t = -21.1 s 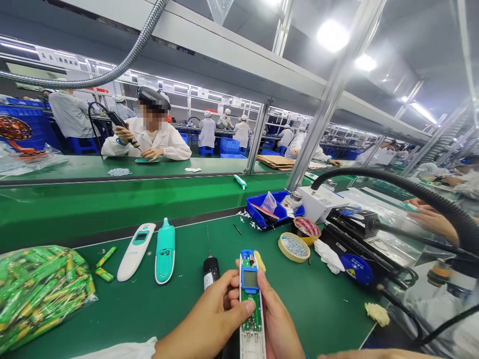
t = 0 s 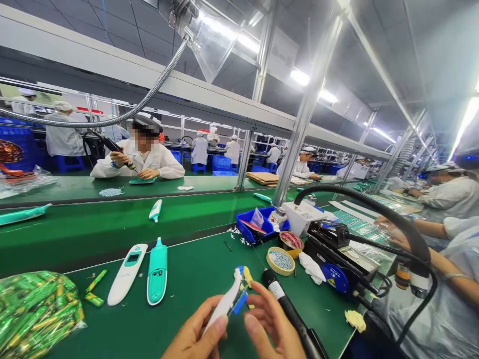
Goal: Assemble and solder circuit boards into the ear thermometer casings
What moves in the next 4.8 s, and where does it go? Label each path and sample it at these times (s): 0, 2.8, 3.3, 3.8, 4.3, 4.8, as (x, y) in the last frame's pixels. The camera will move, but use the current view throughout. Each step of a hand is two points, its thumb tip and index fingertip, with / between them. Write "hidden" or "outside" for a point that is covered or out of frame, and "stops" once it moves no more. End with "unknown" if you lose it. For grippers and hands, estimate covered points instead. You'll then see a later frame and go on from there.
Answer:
white thermometer casing half with blue tip: (227, 302) (207, 309) stops
green circuit board: (239, 298) (227, 342) stops
black electric screwdriver: (290, 313) hidden hidden hidden (301, 298) (303, 287)
left hand: (227, 313)/(231, 304) (224, 349)/(233, 355) (223, 351)/(232, 355) (224, 349)/(231, 355) (224, 350)/(232, 353) (225, 347)/(232, 357)

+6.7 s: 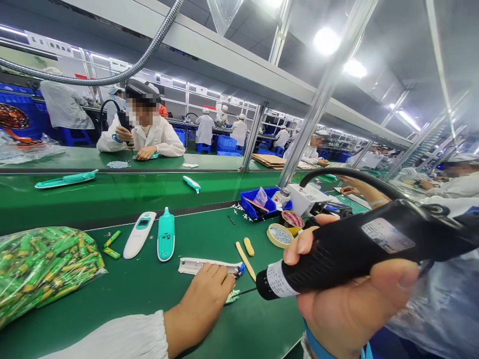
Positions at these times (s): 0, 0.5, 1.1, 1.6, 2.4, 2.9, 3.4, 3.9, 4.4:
white thermometer casing half with blue tip: (210, 265) (210, 265) (210, 265) (210, 265) (210, 265) (210, 265) (210, 265) (210, 276) (200, 274)
green circuit board: (229, 297) (228, 296) (228, 296) (228, 297) (223, 297) (219, 297) (219, 297) (219, 297) (225, 265)
black electric screwdriver: (352, 249) (366, 255) (355, 257) (304, 228) hidden hidden outside (291, 283) (303, 289)
left hand: (227, 281)/(229, 290) (223, 304)/(226, 311) (219, 305)/(225, 311) (221, 305)/(228, 307) (247, 280)/(239, 293) (282, 234)/(277, 242) (269, 225)/(267, 229) (211, 270)/(211, 275) (219, 258)/(214, 268)
right hand: (424, 262)/(324, 221) (461, 274)/(334, 223) (448, 286)/(324, 225) (342, 236)/(276, 215) unknown

